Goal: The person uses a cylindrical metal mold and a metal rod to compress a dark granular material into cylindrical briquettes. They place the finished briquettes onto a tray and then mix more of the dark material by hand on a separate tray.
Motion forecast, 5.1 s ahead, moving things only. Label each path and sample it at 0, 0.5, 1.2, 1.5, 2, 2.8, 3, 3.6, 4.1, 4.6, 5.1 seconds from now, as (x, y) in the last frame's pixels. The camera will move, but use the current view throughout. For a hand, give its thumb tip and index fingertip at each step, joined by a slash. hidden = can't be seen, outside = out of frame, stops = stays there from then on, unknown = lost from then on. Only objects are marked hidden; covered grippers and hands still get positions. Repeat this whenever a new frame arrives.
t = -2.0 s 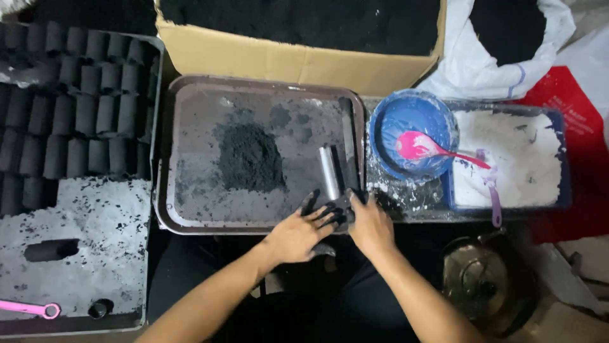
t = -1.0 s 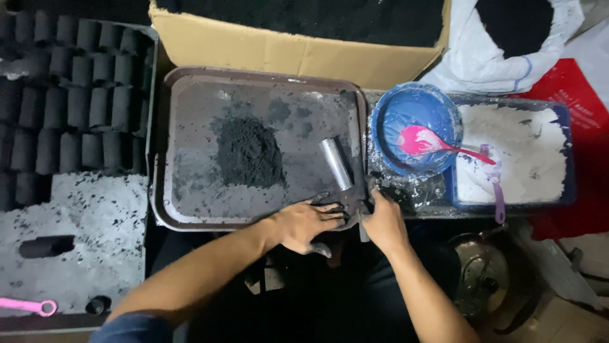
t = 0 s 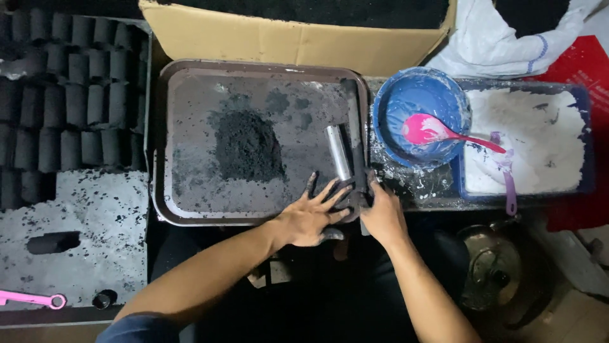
left hand: (344, 237)/(348, 212) (278, 231)/(289, 205) (230, 199)/(228, 191) (217, 206)/(221, 185) (210, 195)/(213, 161) (190, 193)/(185, 161) (218, 216)/(197, 163) (228, 211)/(196, 157) (238, 208)/(212, 151) (241, 211)/(225, 155) (262, 184)/(224, 135)
right hand: (360, 205)/(370, 182) (345, 223)/(335, 207) (303, 215)/(289, 209) (296, 199)/(280, 200) (268, 212)/(256, 203) (278, 210)/(246, 187) (304, 219)/(297, 209) (294, 218)/(274, 196) (283, 200)/(315, 184) (313, 206)/(344, 182) (268, 193)/(287, 161)

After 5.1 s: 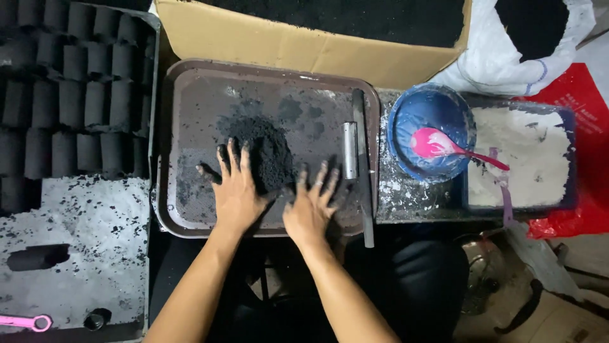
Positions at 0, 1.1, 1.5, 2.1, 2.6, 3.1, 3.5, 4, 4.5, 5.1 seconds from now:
shiny cylindrical metal mold: (350, 151) (336, 148) (319, 161) (318, 168) (332, 159) (321, 159) stops
left hand: (282, 196)/(245, 144) (263, 186)/(274, 156) (293, 161)/(291, 158) (290, 164)/(294, 151) (259, 168)/(248, 125) (237, 162)/(251, 146) (258, 176)/(277, 139) (253, 153)/(263, 141) (249, 184)/(258, 150) (245, 174)/(260, 152)
right hand: (286, 205)/(306, 172) (332, 171)/(345, 156) (326, 179)/(342, 158) (323, 184)/(345, 158) (318, 163)/(325, 150) (309, 164)/(317, 150) stops

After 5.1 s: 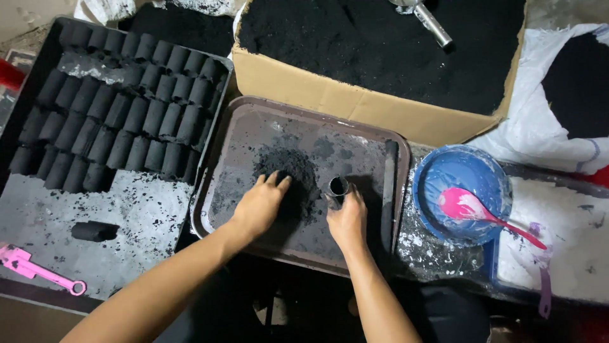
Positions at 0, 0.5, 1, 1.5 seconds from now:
small pile of dark granular material: (288, 181) (287, 182) (289, 188) (298, 192)
left hand: (271, 196)/(288, 180) (267, 185)/(281, 177) (286, 174)/(295, 171) (317, 175)/(332, 182)

